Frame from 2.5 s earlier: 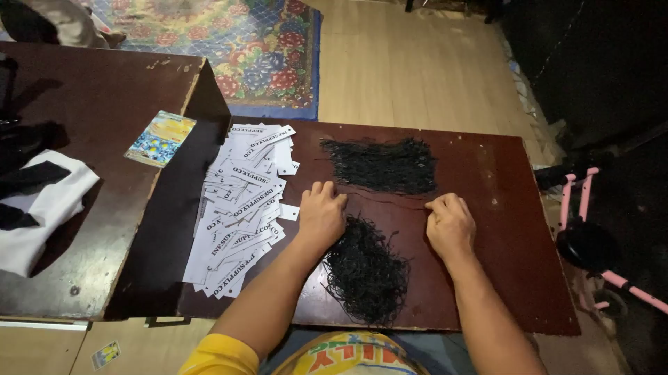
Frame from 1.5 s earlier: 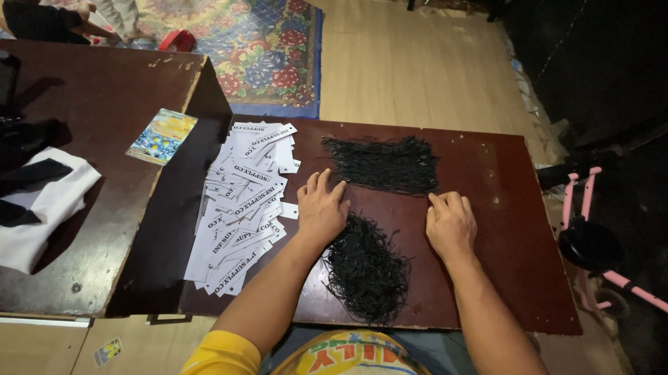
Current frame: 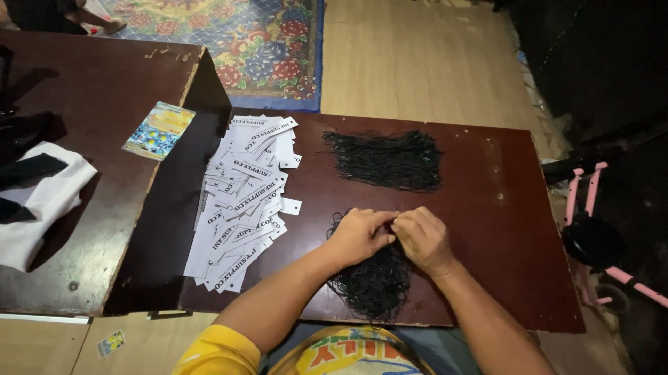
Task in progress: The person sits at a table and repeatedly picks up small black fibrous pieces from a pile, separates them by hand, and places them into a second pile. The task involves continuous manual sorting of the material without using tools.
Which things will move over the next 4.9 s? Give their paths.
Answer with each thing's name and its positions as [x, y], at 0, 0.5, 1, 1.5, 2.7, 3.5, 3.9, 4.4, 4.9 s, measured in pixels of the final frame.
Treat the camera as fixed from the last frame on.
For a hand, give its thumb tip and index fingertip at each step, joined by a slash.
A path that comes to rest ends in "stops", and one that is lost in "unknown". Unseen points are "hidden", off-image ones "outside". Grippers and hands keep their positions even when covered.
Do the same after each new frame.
thin black string: [392, 224] [395, 229] [402, 201] [389, 198] [389, 198] [388, 198] [388, 196] [387, 195] [388, 188]
left hand: [393, 240]/[398, 217] [396, 247]/[402, 214] [367, 204]/[369, 203] [346, 196]/[341, 192] [340, 202]/[339, 197] [342, 205]/[340, 203] [341, 203]/[339, 200] [339, 202]/[339, 196] [339, 197]/[341, 187]
right hand: [392, 222]/[395, 225] [394, 220]/[401, 221] [443, 195]/[446, 199] [432, 205]/[436, 203] [445, 205]/[435, 204] [445, 206]/[435, 205] [444, 206]/[434, 203] stops

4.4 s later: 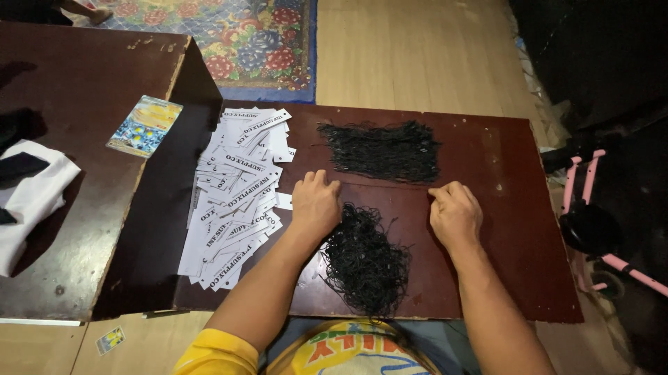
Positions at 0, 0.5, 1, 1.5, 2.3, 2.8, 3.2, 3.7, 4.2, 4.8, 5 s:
left hand: [335, 196]/[335, 190] [335, 191]/[337, 181] [336, 189]/[337, 178] [335, 191]/[338, 176] [393, 210]/[392, 192] unknown
right hand: [442, 198]/[431, 195] [440, 197]/[431, 191] [437, 197]/[432, 190] [436, 196]/[432, 188] [434, 196]/[431, 188] [433, 198]/[432, 188] [407, 211]/[402, 202] [390, 221]/[383, 216] [366, 239]/[359, 234] [387, 213]/[381, 205] [388, 212]/[381, 205]

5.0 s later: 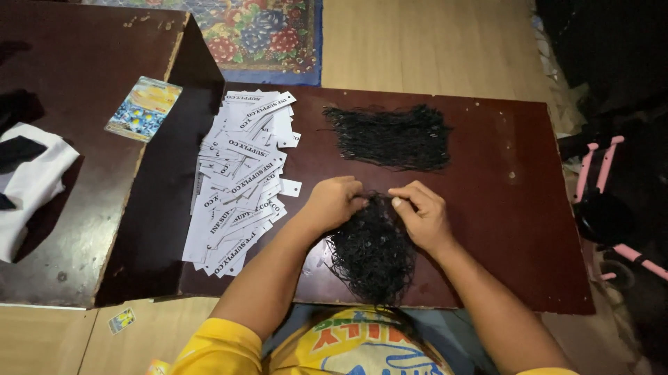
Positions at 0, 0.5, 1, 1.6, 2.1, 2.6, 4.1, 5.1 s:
thin black string: hidden hidden [379, 199] [386, 206] [400, 189] [391, 199] [393, 175] [394, 171]
left hand: [365, 201]/[360, 195] [344, 204]/[343, 197] [368, 198]/[371, 190] [381, 208]/[385, 194] [374, 201]/[377, 202] [385, 207]/[381, 171] [342, 178]/[347, 169] [374, 199]/[377, 186]
right hand: [395, 197]/[388, 191] [396, 198]/[388, 191] [387, 209]/[385, 199] [386, 212]/[386, 208] [425, 185]/[423, 183] [410, 195]/[406, 194] [448, 188]/[438, 186] [446, 186]/[442, 182]

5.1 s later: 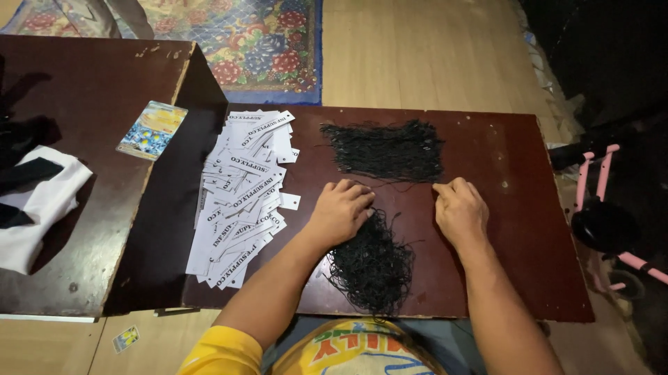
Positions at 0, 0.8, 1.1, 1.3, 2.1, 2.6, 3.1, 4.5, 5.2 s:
thin black string: hidden hidden hidden hidden [382, 217] [383, 220] [388, 220] [394, 184] [401, 200]
left hand: [370, 210]/[373, 196] [365, 207]/[359, 185] [352, 195]/[354, 183] [346, 197]/[349, 191] [378, 210]/[372, 209] [383, 218]/[381, 221] [391, 229]/[393, 201] [367, 206]/[359, 207] [371, 211]/[364, 215]
right hand: [441, 195]/[437, 192] [440, 194]/[436, 189] [440, 193]/[433, 186] [413, 203]/[404, 198] [384, 224]/[385, 216] [382, 224]/[383, 219] [392, 218]/[390, 218] [434, 192]/[429, 187] [442, 193]/[434, 190]

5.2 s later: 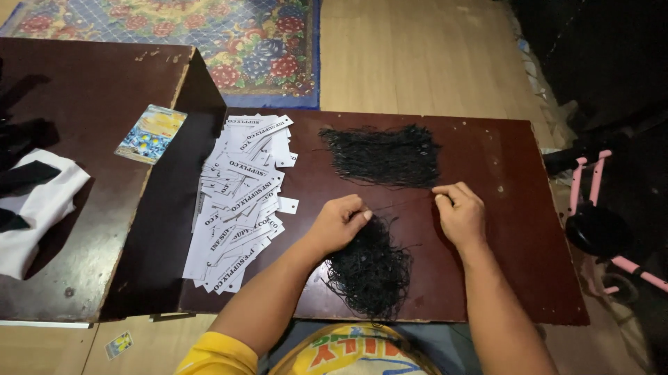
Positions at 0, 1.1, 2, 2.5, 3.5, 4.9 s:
thin black string: [400, 203] [381, 205] [393, 187] [400, 197] [388, 197] [385, 195]
left hand: [370, 215]/[363, 218] [360, 203]/[356, 200] [349, 189]/[352, 193] [361, 208]/[355, 212] [366, 202]/[364, 204] [344, 193]/[334, 195]
right hand: [440, 197]/[432, 193] [408, 206]/[402, 203] [443, 189]/[441, 182] [444, 189]/[444, 185] [416, 199]/[411, 209] [426, 197]/[427, 195]

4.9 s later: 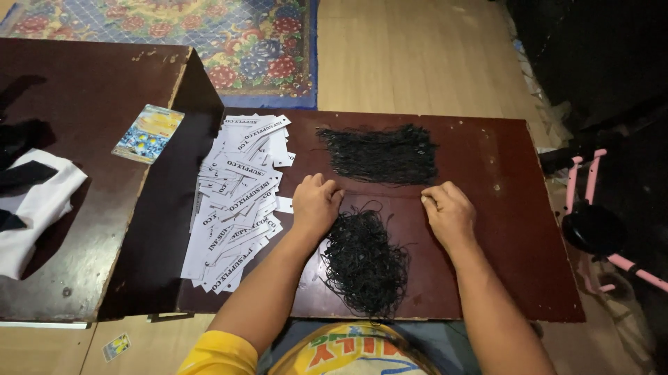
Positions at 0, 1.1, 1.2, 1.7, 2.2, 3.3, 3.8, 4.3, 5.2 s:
thin black string: hidden hidden hidden hidden hidden hidden hidden [363, 207] [383, 212]
left hand: [342, 193]/[331, 195] [337, 204]/[338, 201] [338, 205]/[341, 196] [348, 202]/[340, 180] [377, 220]/[373, 198] [332, 185]/[342, 173] [353, 235]/[354, 220] [355, 203]/[359, 190] [367, 216]/[379, 192]
right hand: [424, 197]/[424, 194] [435, 201]/[424, 199] [434, 201]/[425, 199] [431, 198]/[427, 190] [408, 208]/[404, 200] [399, 212]/[393, 207] [400, 210]/[394, 205] [399, 212]/[393, 207] [381, 218]/[383, 219]

